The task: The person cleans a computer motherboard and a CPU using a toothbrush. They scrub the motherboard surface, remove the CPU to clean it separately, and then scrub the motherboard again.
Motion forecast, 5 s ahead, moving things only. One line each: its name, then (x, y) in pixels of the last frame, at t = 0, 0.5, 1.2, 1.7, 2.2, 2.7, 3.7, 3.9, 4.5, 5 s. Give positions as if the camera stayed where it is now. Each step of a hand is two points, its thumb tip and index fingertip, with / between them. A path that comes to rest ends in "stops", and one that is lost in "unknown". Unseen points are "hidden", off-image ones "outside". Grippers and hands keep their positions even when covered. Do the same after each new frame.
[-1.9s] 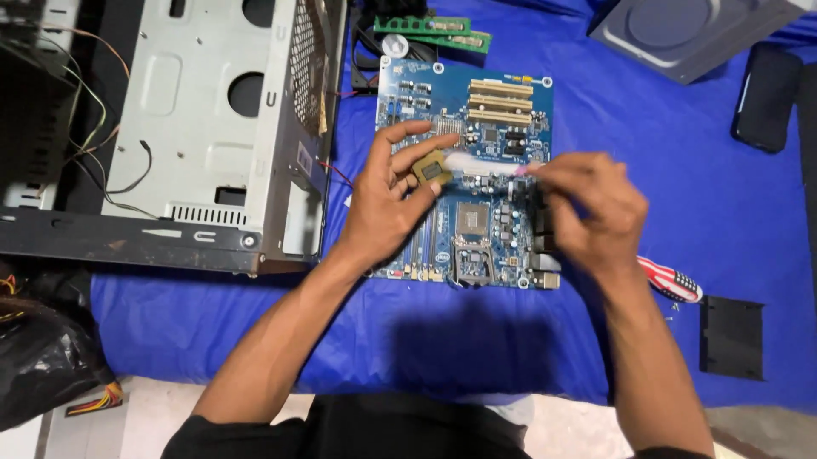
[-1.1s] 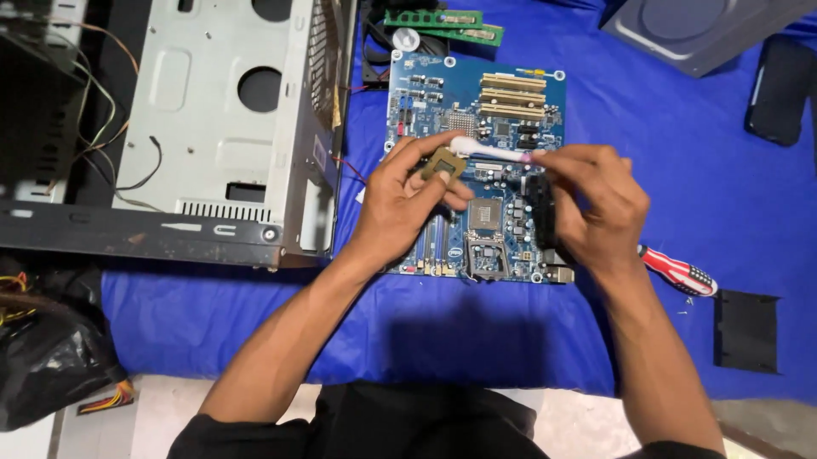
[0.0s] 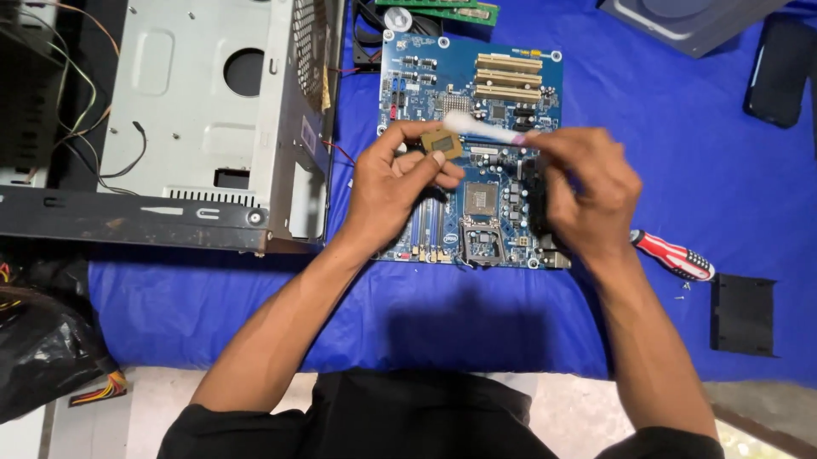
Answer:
white and pink toothbrush: (513, 136) (498, 152) (524, 139) (510, 145) (502, 156) (508, 153) (494, 157) (513, 147) (492, 171) (523, 177)
left hand: (440, 156)/(442, 121) (448, 165)/(455, 136) (448, 168)/(454, 160) (442, 164)/(457, 146) (444, 160)/(460, 160) (445, 166)/(458, 147) (432, 178)/(468, 135) (436, 181)/(469, 139) (433, 183)/(472, 141) (420, 143)/(448, 138)
right hand: (547, 147)/(526, 141) (533, 156)/(516, 154) (566, 149)/(541, 142) (550, 155)/(526, 149) (541, 159)/(516, 155) (545, 158)/(524, 157) (526, 165)/(509, 159) (545, 158)/(527, 150) (525, 172)/(506, 168) (561, 173)/(538, 174)

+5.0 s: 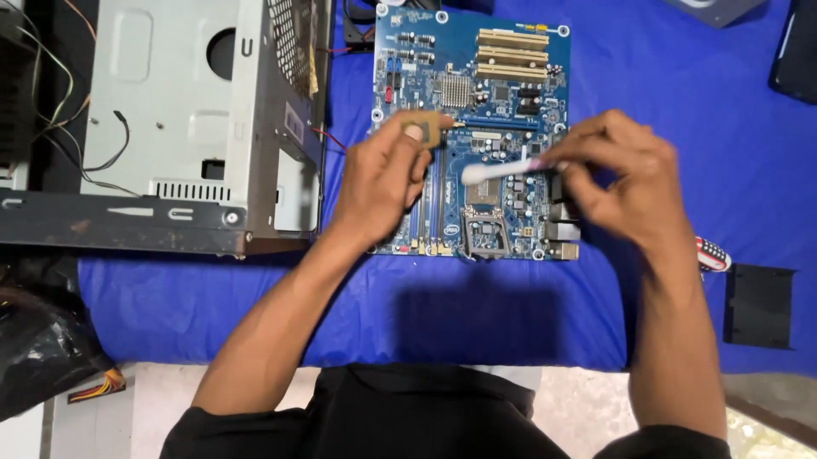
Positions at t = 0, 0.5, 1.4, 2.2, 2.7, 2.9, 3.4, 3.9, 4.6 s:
white and pink toothbrush: (527, 164) (531, 186) (514, 235) (546, 188) (537, 182) (549, 181) (549, 187) (510, 231) (534, 227)
square CPU chip: (421, 129) (441, 148) (447, 156) stops
left hand: (415, 130)/(445, 124) (441, 154)/(453, 139) (448, 162)/(457, 149) stops
right hand: (568, 160)/(543, 161) (570, 193)/(545, 183) (548, 270)/(524, 236) (593, 202)/(569, 183) (579, 195)/(550, 180) (592, 187)/(569, 177) (597, 208)/(564, 188) (532, 266)/(514, 237) (572, 269)/(543, 236)

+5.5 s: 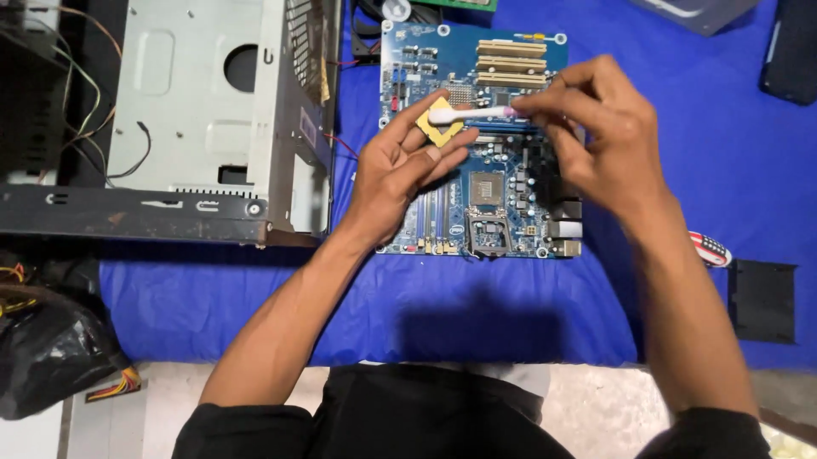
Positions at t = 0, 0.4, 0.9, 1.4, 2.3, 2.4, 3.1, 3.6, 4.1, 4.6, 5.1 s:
white and pink toothbrush: (502, 112) (516, 112) (505, 119) (517, 121) (506, 147) (529, 122) (510, 145) (532, 113) (489, 139) (484, 143) (486, 146)
square CPU chip: (439, 122) (439, 126) (445, 135) (446, 139) (448, 139) (449, 138) (454, 141) (440, 143) (436, 135) (446, 137) (434, 130)
left hand: (444, 148)/(441, 91) (444, 146)/(442, 100) (444, 156)/(444, 110) (444, 156)/(453, 113) (444, 165)/(457, 113) (445, 163)/(457, 113) (450, 166)/(465, 117) (451, 145)/(450, 132) (446, 155)/(456, 111) (456, 155)/(469, 112) (446, 160)/(458, 101)
right hand: (538, 111)/(517, 100) (548, 117)/(533, 105) (552, 128)/(522, 116) (567, 128)/(533, 115) (539, 148)/(520, 141) (568, 121)/(547, 111) (553, 144)/(526, 139) (568, 120)/(553, 107) (521, 144)/(502, 135) (523, 146)/(503, 135) (531, 146)/(507, 137)

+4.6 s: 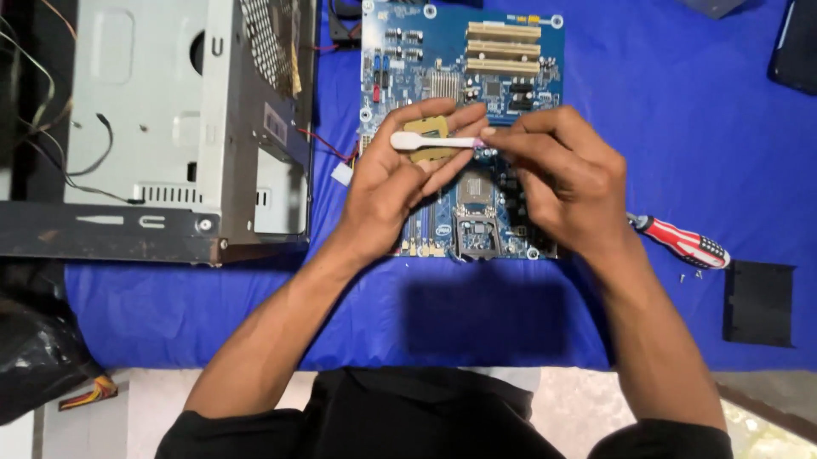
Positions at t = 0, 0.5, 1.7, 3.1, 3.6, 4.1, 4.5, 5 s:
white and pink toothbrush: (470, 143) (472, 145) (458, 147) (495, 129) (480, 126) (496, 119) (483, 137) (484, 135)
square CPU chip: (426, 138) (413, 132) (368, 118) (389, 122) (392, 128) (409, 131) (409, 131) (425, 144)
left hand: (438, 158)/(451, 110) (427, 163)/(438, 98) (389, 136)/(380, 90) (402, 130)/(403, 104) (389, 162)/(390, 90) (407, 161)/(414, 86) (406, 151)/(418, 81) (406, 142)/(421, 126)
right hand: (512, 145)/(490, 135) (520, 145)/(494, 137) (490, 170)/(481, 149) (529, 133)/(520, 119) (515, 137)/(499, 119) (526, 137)/(509, 123) (522, 142)/(503, 127) (519, 141)/(504, 127)

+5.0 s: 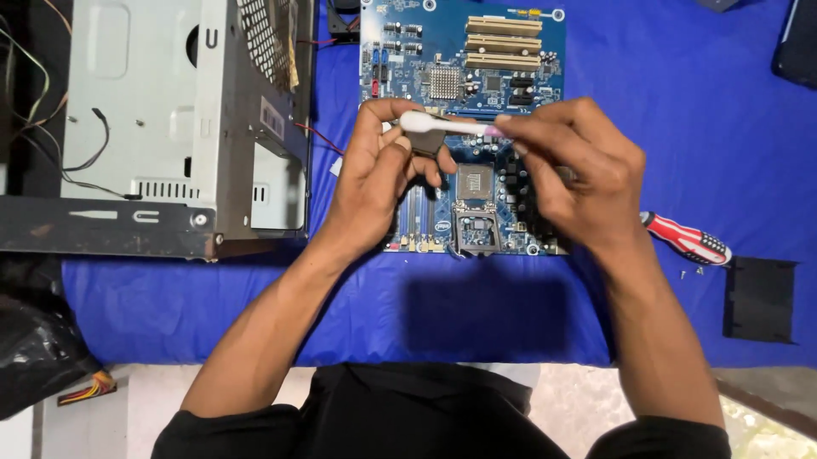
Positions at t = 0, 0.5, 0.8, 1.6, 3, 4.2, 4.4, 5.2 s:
white and pink toothbrush: (484, 129) (492, 124) (490, 127) (492, 126) outside (521, 79) (510, 76) (498, 132)
square CPU chip: (424, 138) (420, 125) (414, 133) (416, 130) outside hidden hidden hidden
left hand: (404, 136)/(420, 119) (426, 143)/(425, 117) (426, 138)/(436, 108) (424, 142)/(438, 95) (431, 165)/(425, 111) (430, 160)/(428, 112) (429, 160)/(425, 109) (425, 165)/(402, 95)
right hand: (519, 135)/(504, 121) (532, 132)/(514, 121) (527, 130)/(510, 122) (536, 130)/(514, 120) outside (553, 75)/(539, 65) (542, 79)/(532, 68) (529, 132)/(517, 124)

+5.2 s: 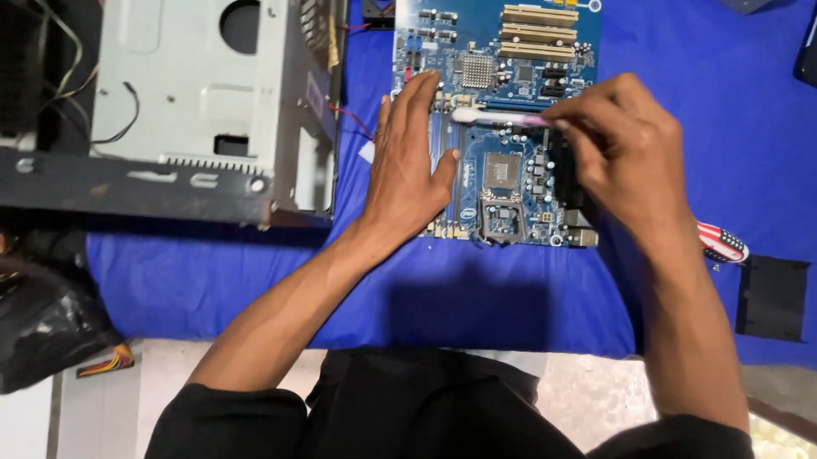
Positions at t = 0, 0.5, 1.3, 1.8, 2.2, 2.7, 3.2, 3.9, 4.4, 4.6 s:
white and pink toothbrush: (530, 120) (508, 179) (502, 181) (500, 143) (502, 118) (456, 134) (470, 121) (494, 180) (514, 192) (516, 203)
left hand: (452, 151)/(437, 79) (431, 236)/(421, 182) (405, 236)/(414, 231) (401, 233)/(415, 231) (400, 233)/(415, 231) (395, 233)/(411, 230) stops
right hand: (561, 122)/(551, 112) (553, 186)/(526, 179) (550, 170)/(524, 178) (542, 147)/(520, 135) (545, 117)/(520, 112) (494, 134)/(476, 130) (509, 123)/(489, 117) (531, 176)/(509, 175) (558, 185)/(532, 187) (562, 200)/(537, 193)

